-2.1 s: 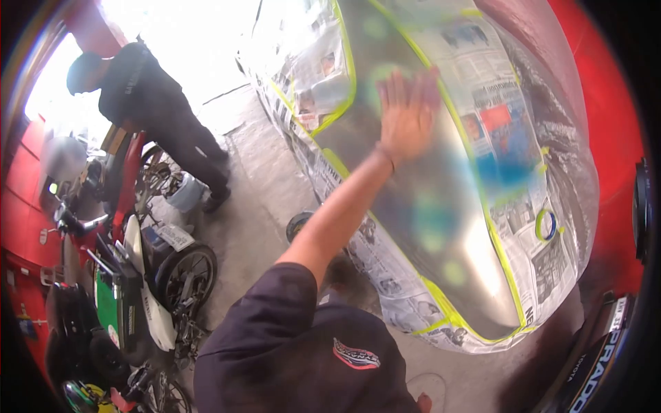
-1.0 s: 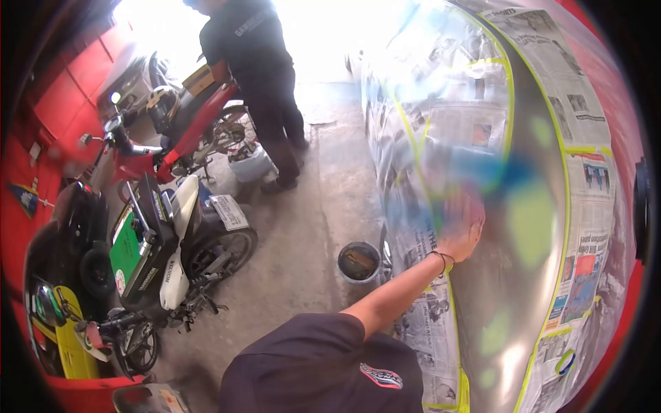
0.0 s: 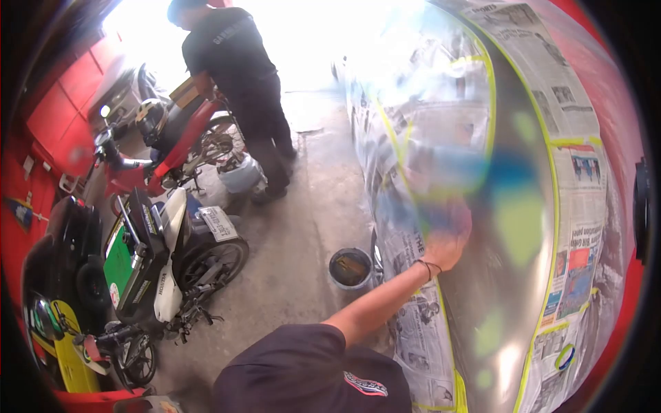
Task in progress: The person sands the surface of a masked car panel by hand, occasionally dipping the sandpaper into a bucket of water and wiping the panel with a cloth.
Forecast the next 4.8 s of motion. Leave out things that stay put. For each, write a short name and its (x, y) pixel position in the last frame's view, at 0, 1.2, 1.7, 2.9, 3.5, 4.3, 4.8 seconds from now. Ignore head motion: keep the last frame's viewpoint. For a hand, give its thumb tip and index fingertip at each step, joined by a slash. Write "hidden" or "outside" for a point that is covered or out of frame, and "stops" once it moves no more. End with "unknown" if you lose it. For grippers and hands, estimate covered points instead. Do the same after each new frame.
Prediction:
pink cloth: (453, 219) (562, 315) stops
dark folded sandpaper: hidden outside outside (370, 353) (496, 273) (509, 224) (469, 221)
left hand: (467, 235)/(456, 204) outside outside (371, 352)/(373, 346) (502, 281)/(501, 257) (516, 244)/(511, 215) (487, 225)/(470, 205)
right hand: (422, 407)/(420, 412) outside outside unknown

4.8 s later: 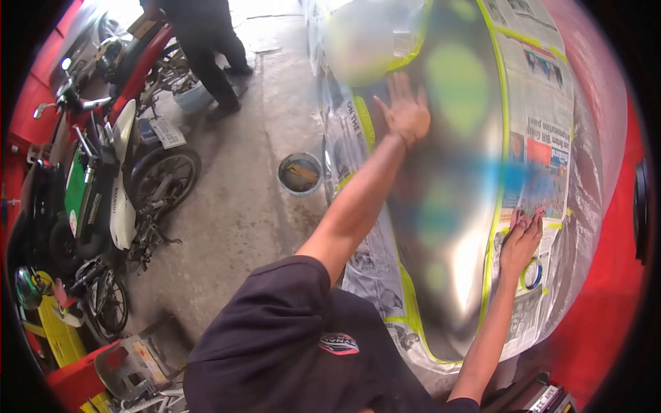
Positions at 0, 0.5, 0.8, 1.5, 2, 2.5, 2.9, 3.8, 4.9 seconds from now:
dark folded sandpaper: (403, 91) (417, 78) (427, 69) (389, 105) (374, 88) (396, 126) (391, 163) (418, 209) (415, 165)
left hand: (423, 95)/(403, 76) (429, 92)/(414, 68) (443, 87)/(431, 61) (405, 110)/(387, 92) (393, 87)/(373, 76) (411, 148)/(400, 116) (407, 183)/(394, 154) (433, 236)/(435, 212) (427, 193)/(421, 157)

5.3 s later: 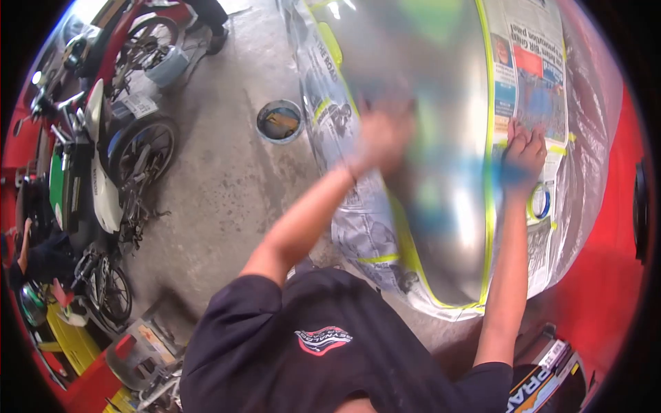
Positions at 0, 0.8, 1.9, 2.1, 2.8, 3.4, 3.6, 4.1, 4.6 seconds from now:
dark folded sandpaper: (390, 109) (390, 169) outside outside outside outside outside (293, 34) (420, 229)
left hand: (406, 131)/(411, 100) (396, 185)/(409, 149) (432, 6)/outside (412, 10)/outside outside (422, 11)/outside outside (306, 24)/(315, 38) (524, 48)/(548, 56)
right hand: (522, 136)/(538, 129) (523, 134)/(536, 129) (525, 136)/(538, 127) (526, 134)/(537, 122) (529, 138)/(540, 130) (527, 130)/(539, 122) (527, 140)/(543, 132) (302, 35)/(333, 38) (421, 219)/(430, 244)

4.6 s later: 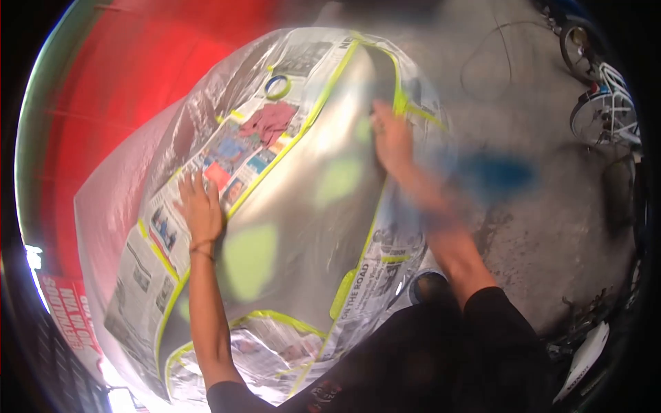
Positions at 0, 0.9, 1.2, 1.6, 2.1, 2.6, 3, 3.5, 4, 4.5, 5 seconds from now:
dark folded sandpaper: (380, 116) (364, 68) (358, 90) (313, 143) (239, 253) (214, 289) (287, 284) (283, 288) (216, 314) (193, 315) (261, 284)
left hand: (214, 186)/(200, 172) (216, 191)/(200, 172) (214, 190)/(197, 172) (162, 270)/(137, 253) (130, 353)/(115, 342) (146, 327)/(131, 316) (146, 325)/(133, 313) (145, 328)/(134, 316) (143, 332)/(129, 323) (150, 324)/(135, 315) (146, 325)/(133, 312)
right hand: (375, 122)/(378, 102) (353, 78)/(354, 63) (347, 105)/(344, 86) (310, 162)/(305, 140) (238, 268)/(233, 245) (221, 304)/(206, 286) (286, 298)/(274, 279) (288, 296)/(268, 292) (229, 320)/(213, 321) (206, 328)/(191, 316) (260, 299)/(253, 278)

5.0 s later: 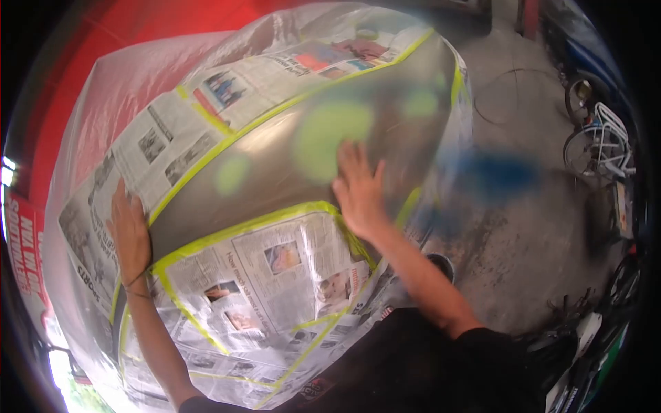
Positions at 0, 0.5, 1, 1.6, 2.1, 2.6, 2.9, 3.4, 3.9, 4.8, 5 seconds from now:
dark folded sandpaper: (352, 157) (405, 168) (435, 142) (441, 117) (411, 180) (417, 180) (428, 138) (383, 200) (384, 213) (383, 217) (406, 184)
right hand: (341, 179)/(345, 148) (398, 170)/(404, 147) (425, 155)/(430, 138) (432, 119)/(435, 106) (395, 179)/(414, 163) (398, 187)/(418, 171) (416, 140)/(430, 123) (374, 222)/(375, 195) (368, 229)/(376, 204) (368, 235)/(378, 211) (390, 198)/(401, 176)

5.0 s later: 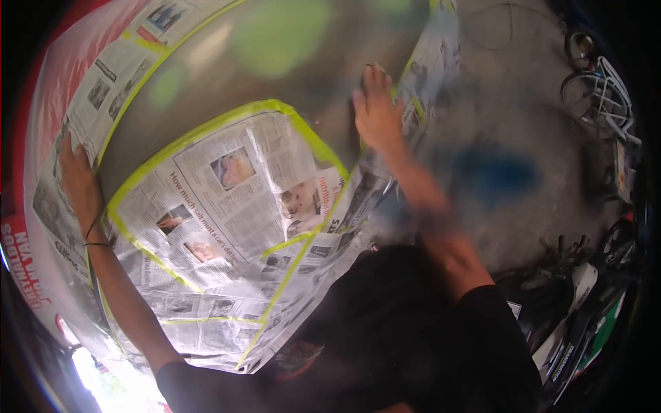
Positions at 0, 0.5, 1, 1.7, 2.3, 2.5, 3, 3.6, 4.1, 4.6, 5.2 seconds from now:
dark folded sandpaper: (375, 77) (427, 71) (452, 210) (427, 193) (428, 195) (426, 196) (423, 200) (420, 203) (423, 202) (419, 188) (422, 191)
left hand: (80, 147)/(70, 131) (386, 188)/(389, 163) (396, 237)/(395, 226) (395, 234)/(390, 226) stops
right hand: (356, 93)/(368, 70) (436, 66)/(420, 62) (445, 207)/(445, 209) (422, 195)/(426, 190) (427, 192)/(424, 194) (424, 194)/(425, 194) (420, 195)/(418, 196) (418, 196)/(416, 199) (426, 199)/(424, 199) (415, 191)/(417, 182) (424, 195)/(423, 195)

